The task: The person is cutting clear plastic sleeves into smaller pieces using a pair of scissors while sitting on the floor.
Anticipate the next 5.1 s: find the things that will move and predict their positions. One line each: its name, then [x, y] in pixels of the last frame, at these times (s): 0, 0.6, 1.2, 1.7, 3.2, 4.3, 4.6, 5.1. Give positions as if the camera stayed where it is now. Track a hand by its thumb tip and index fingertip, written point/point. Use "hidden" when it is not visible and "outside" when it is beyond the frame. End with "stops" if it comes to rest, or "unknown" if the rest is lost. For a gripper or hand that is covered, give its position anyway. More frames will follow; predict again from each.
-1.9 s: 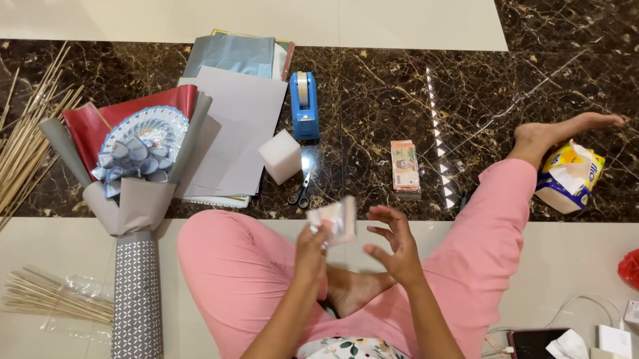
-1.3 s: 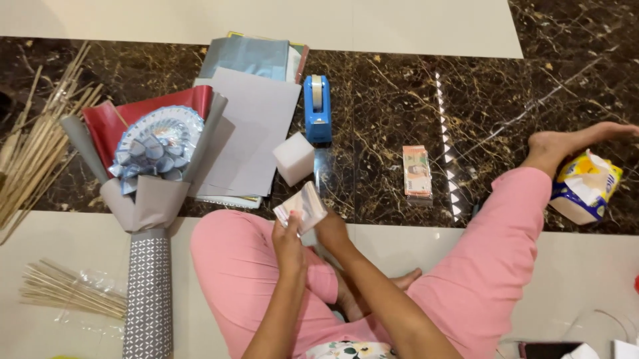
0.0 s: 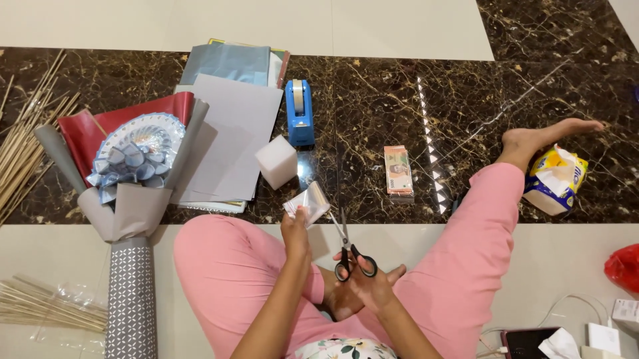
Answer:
black-handled scissors: [348, 249] [348, 240] [347, 245] [348, 245] [376, 277] stops
clear plastic sleeves: [308, 203] [318, 211] [313, 207] [317, 206] [330, 239] [340, 227] [340, 227] [338, 232]
left hand: [298, 207]/[286, 212] [309, 214]/[312, 218] [305, 209]/[308, 211] [309, 208]/[304, 203] [333, 238]/[349, 205] [335, 230]/[343, 212] [336, 229]/[342, 200] [335, 228]/[337, 199]
right hand: [361, 257]/[338, 258] [362, 246]/[338, 246] [354, 253]/[338, 254] [352, 256]/[339, 254] [378, 297]/[367, 282] [379, 301]/[370, 280] [380, 301]/[370, 279] [381, 297]/[372, 275]

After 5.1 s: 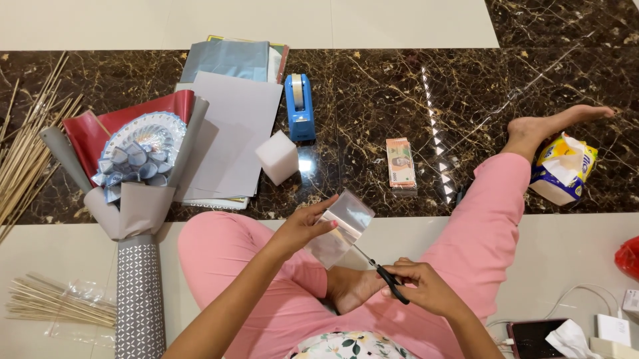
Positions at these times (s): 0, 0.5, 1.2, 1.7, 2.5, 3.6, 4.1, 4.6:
clear plastic sleeves: [339, 228] [333, 241] [339, 232] [345, 226] [347, 229] [353, 240] stops
left hand: [336, 224]/[338, 194] [335, 222]/[332, 218] [335, 237]/[338, 191] [337, 238]/[349, 216] [340, 242]/[350, 218] [346, 255]/[360, 229] [347, 256]/[362, 229] [344, 253]/[357, 225]
right hand: [384, 292]/[375, 271] [383, 289]/[374, 270] [387, 295]/[376, 275] [389, 302]/[376, 274] [402, 301]/[380, 285] [397, 302]/[375, 287] [395, 304]/[378, 287] [398, 307]/[383, 289]

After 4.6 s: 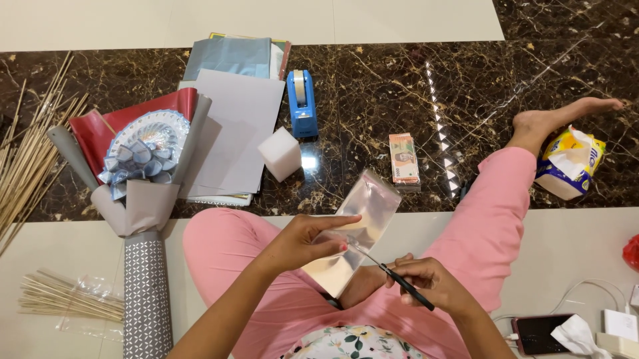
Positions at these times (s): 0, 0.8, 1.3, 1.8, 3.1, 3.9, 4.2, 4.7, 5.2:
black-handled scissors: [385, 267] [385, 267] [386, 268] [386, 269] [386, 269] [384, 270] [385, 270] [384, 266] [394, 229]
clear plastic sleeves: [352, 233] [358, 234] [356, 234] [359, 236] [362, 237] [361, 237] [361, 236] [362, 236] [337, 209]
left hand: [346, 247]/[358, 219] [349, 250]/[362, 223] [346, 247]/[358, 219] [348, 251]/[362, 222] [349, 253]/[365, 224] [348, 254]/[363, 222] [349, 253]/[364, 221] [349, 249]/[364, 221] [330, 228]/[333, 198]
right hand: [400, 301]/[385, 283] [401, 297]/[383, 283] [400, 299]/[387, 286] [404, 301]/[384, 283] [405, 303]/[389, 290] [405, 303]/[388, 290] [404, 302]/[387, 292] [398, 301]/[385, 285] [390, 247]/[394, 231]

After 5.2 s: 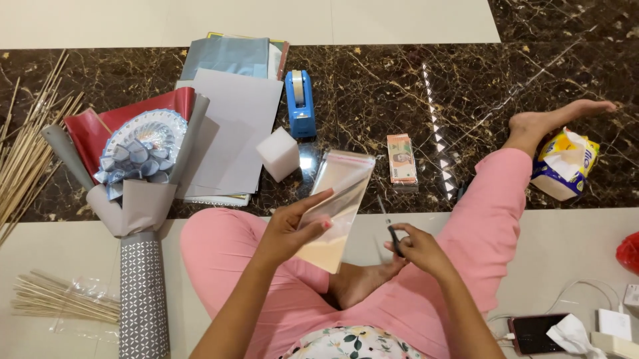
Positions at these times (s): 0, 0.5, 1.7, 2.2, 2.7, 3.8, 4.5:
black-handled scissors: [391, 229] [377, 208] hidden hidden hidden hidden hidden
clear plastic sleeves: [335, 209] [347, 207] [358, 220] [360, 221] [363, 221] [346, 195] [366, 197]
left hand: [328, 228]/[332, 198] [342, 216]/[338, 183] [351, 229]/[348, 197] [354, 229]/[352, 196] [353, 231]/[352, 200] [329, 194]/[317, 177] [326, 191]/[314, 180]
right hand: [388, 247]/[391, 231] [374, 220]/[373, 217] [376, 230]/[381, 218] [377, 229]/[381, 223] [381, 230]/[382, 226] [358, 196]/[359, 194] [374, 199]/[377, 199]

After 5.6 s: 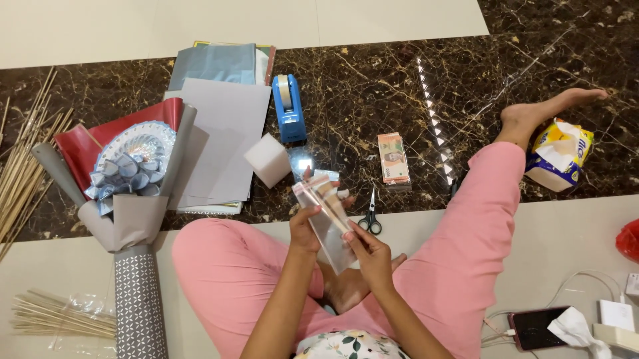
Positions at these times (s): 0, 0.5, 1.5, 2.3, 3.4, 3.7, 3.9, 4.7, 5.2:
black-handled scissors: [370, 214] [370, 214] [370, 214] [370, 214] [365, 215] [359, 219] [359, 224] [350, 228] [350, 226]
clear plastic sleeves: [326, 223] [324, 228] [336, 239] [367, 193] [351, 191] [352, 190] [348, 187] [355, 194] [358, 199]
left hand: [319, 207]/[312, 167] [314, 205]/[314, 168] [331, 218]/[339, 173] [340, 219]/[345, 226] [323, 202]/[326, 204] [322, 203]/[325, 205] [321, 203]/[323, 205] [326, 207]/[328, 209] [330, 210]/[332, 213]
right hand: [348, 238]/[350, 221] [347, 245]/[347, 224] [352, 238]/[349, 228] [373, 209]/[374, 208] [369, 215]/[378, 213] [362, 231]/[373, 223] [363, 240]/[373, 233] [362, 235]/[378, 234] [355, 236]/[357, 230]

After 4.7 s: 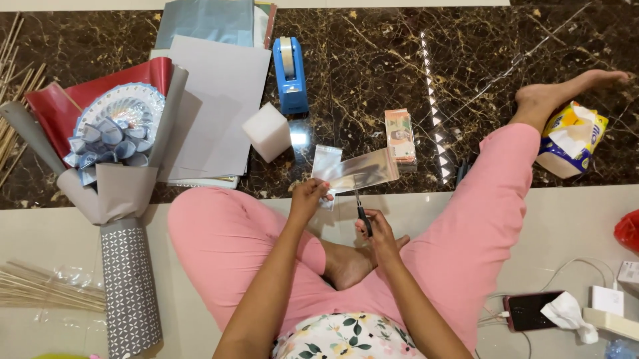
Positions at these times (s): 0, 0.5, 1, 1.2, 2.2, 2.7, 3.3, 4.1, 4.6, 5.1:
black-handled scissors: [360, 209] [360, 207] [360, 207] [360, 207] [359, 205] [359, 207] [360, 206] [365, 211] [382, 239] [390, 269]
clear plastic sleeves: [359, 172] [362, 177] [363, 176] [362, 176] [363, 177] [362, 173] [363, 177] [357, 176] [348, 214] [345, 243]
left hand: [328, 184]/[329, 186] [332, 188]/[334, 191] [331, 188]/[335, 190] [330, 188]/[333, 190] [332, 189]/[334, 192] [331, 187]/[334, 190] [332, 189]/[334, 192] [334, 195]/[335, 196] [288, 188]/[313, 175] [340, 249]/[356, 227]
right hand: [366, 215]/[383, 215] [358, 216]/[360, 210] [357, 216]/[360, 210] [357, 217]/[360, 210] [357, 214]/[359, 209] [356, 217]/[360, 210] [357, 216]/[359, 209] [364, 223]/[366, 214] [384, 254]/[382, 242] [403, 286]/[396, 272]

